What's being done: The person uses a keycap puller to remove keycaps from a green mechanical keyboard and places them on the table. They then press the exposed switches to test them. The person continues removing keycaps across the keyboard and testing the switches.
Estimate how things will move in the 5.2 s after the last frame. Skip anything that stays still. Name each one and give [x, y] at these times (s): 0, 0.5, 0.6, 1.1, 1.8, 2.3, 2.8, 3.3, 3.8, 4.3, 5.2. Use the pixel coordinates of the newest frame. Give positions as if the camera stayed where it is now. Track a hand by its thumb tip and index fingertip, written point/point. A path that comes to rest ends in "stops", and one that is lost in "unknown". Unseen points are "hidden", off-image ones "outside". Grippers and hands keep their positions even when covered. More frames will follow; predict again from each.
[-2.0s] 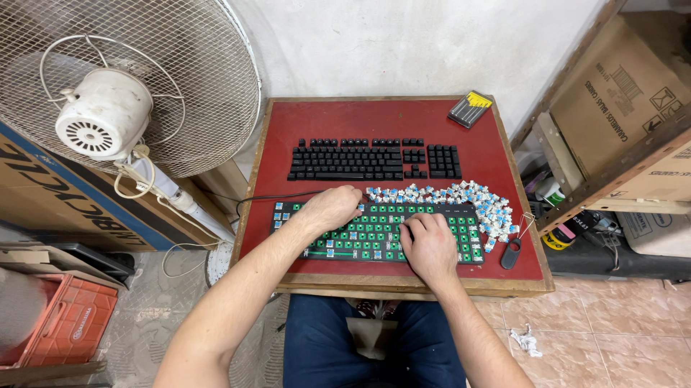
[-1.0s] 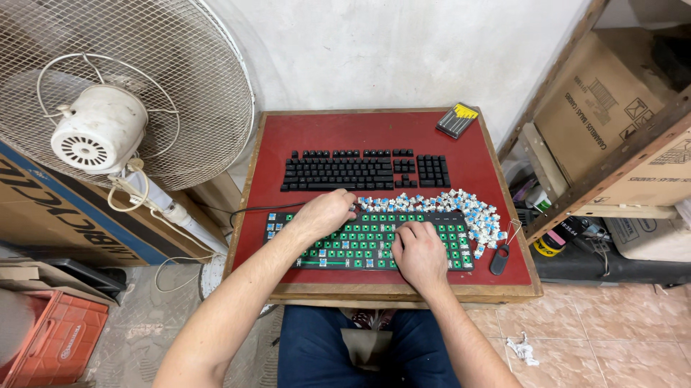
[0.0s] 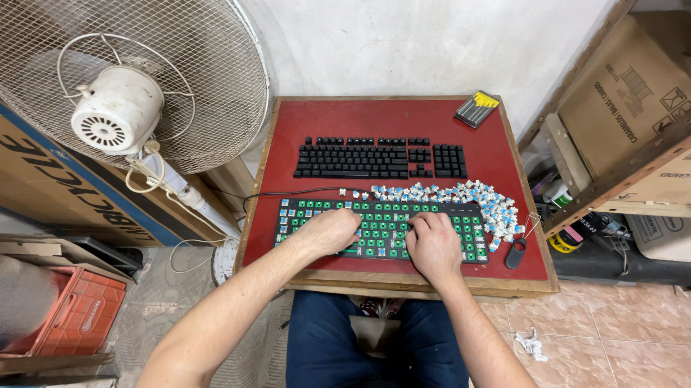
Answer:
left hand: [356, 242]/[351, 230] [337, 213]/[333, 204] [330, 207]/[326, 197] [344, 209]/[343, 196] [345, 209]/[344, 201] [332, 202]/[330, 189] [322, 219]/[322, 205] [322, 219]/[322, 209] [317, 203]/[315, 189] [315, 221]/[314, 212] [309, 209]/[306, 195]

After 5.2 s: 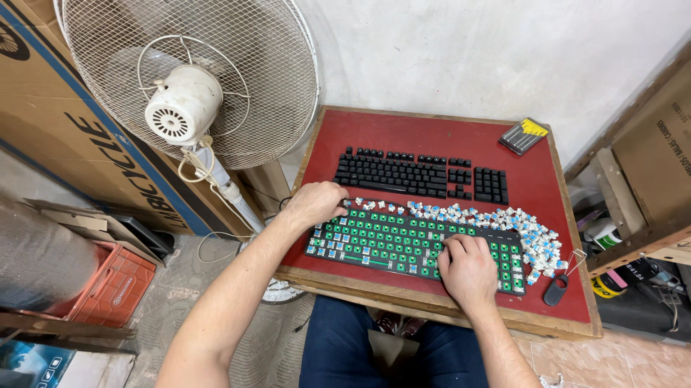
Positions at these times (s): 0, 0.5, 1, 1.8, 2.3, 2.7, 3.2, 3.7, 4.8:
left hand: [345, 215]/[343, 201] [340, 228]/[339, 215] [339, 229]/[338, 219] [347, 210]/[348, 199] [323, 215]/[323, 203] [319, 217]/[316, 207] [319, 217]/[313, 208] [321, 216]/[314, 208] [323, 206]/[314, 201]

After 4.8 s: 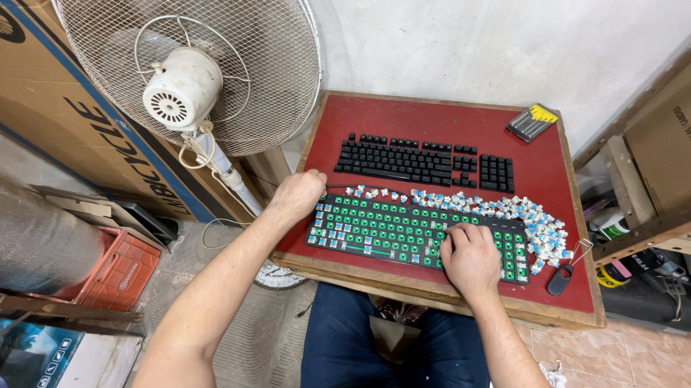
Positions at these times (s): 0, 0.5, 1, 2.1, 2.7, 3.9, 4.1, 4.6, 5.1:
blue and white key switch: [327, 208] [327, 208] hidden [330, 185] hidden hidden hidden hidden hidden
blue and white key switch: [320, 206] [320, 206] [320, 206] [320, 206] [319, 206] [326, 190] hidden hidden hidden
left hand: [325, 193]/[317, 188] [330, 202]/[328, 189] [327, 217]/[326, 206] [333, 195]/[332, 183] [319, 217]/[321, 202] [325, 209]/[327, 194] [317, 222]/[321, 207] stops

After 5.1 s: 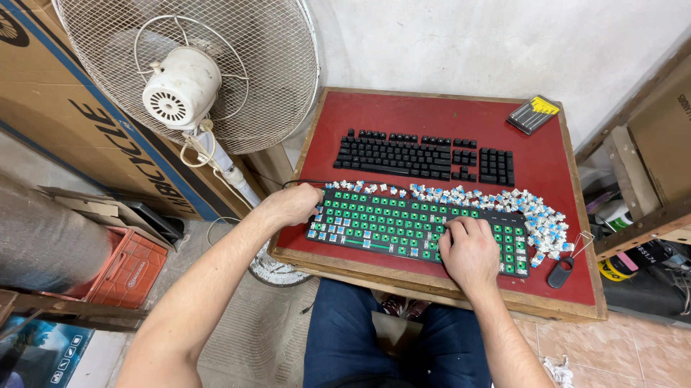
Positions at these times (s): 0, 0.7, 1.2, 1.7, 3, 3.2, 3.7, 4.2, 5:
blue and white key switch: [320, 209] [320, 201] [344, 182] hidden hidden hidden hidden hidden hidden
left hand: [316, 215]/[319, 205] [319, 210]/[314, 204] [341, 193]/[338, 186] [315, 225]/[315, 213] [361, 191]/[355, 185] [353, 191]/[349, 185] [338, 226]/[337, 216] [334, 219]/[333, 212] [373, 194]/[372, 184]

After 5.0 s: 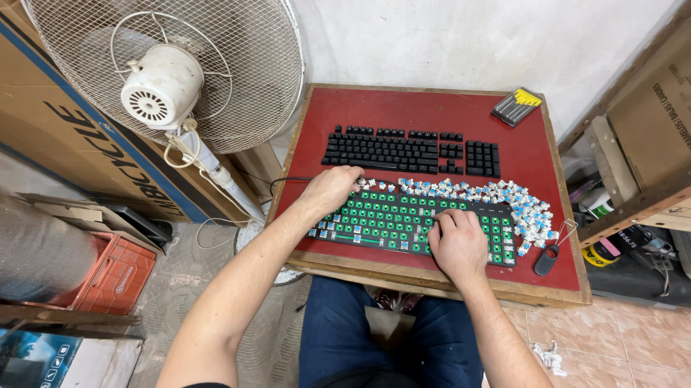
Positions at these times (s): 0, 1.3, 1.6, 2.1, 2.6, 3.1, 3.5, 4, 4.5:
left hand: [360, 189]/[358, 179] [338, 221]/[336, 214] [335, 212]/[332, 204] [375, 193]/[368, 185] [364, 213]/[363, 203] [358, 236]/[354, 225] [361, 234]/[354, 228] [377, 190]/[369, 183] [380, 200]/[385, 183]

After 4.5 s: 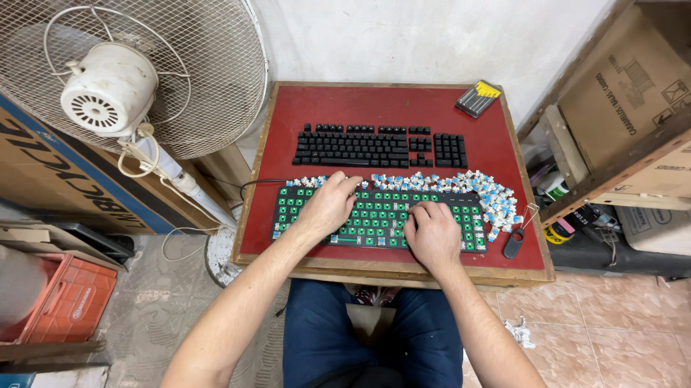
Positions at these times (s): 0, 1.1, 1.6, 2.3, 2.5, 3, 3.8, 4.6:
black switch puller: hidden hidden [389, 234] [395, 218] [393, 196] [385, 197] [344, 231] [415, 211]
blue and white key switch: [381, 240] [381, 240] [382, 230] [384, 216] [379, 192] [379, 179] hidden hidden
blue and white key switch: [334, 238] [334, 238] [334, 238] [334, 238] [334, 238] [334, 238] [334, 238] [405, 184]
left hand: [355, 199]/[359, 182] [363, 220]/[364, 210] [361, 219]/[364, 212] [361, 219]/[364, 212] [361, 220]/[363, 213] [349, 212]/[356, 207] [327, 203]/[330, 198] [326, 203]/[330, 199]
right hand: [413, 217]/[411, 213] [382, 244]/[383, 233] [388, 245]/[384, 230] [392, 222]/[388, 215] [386, 198]/[384, 190] [382, 186]/[377, 169] [340, 242]/[338, 228] [406, 194]/[409, 180]

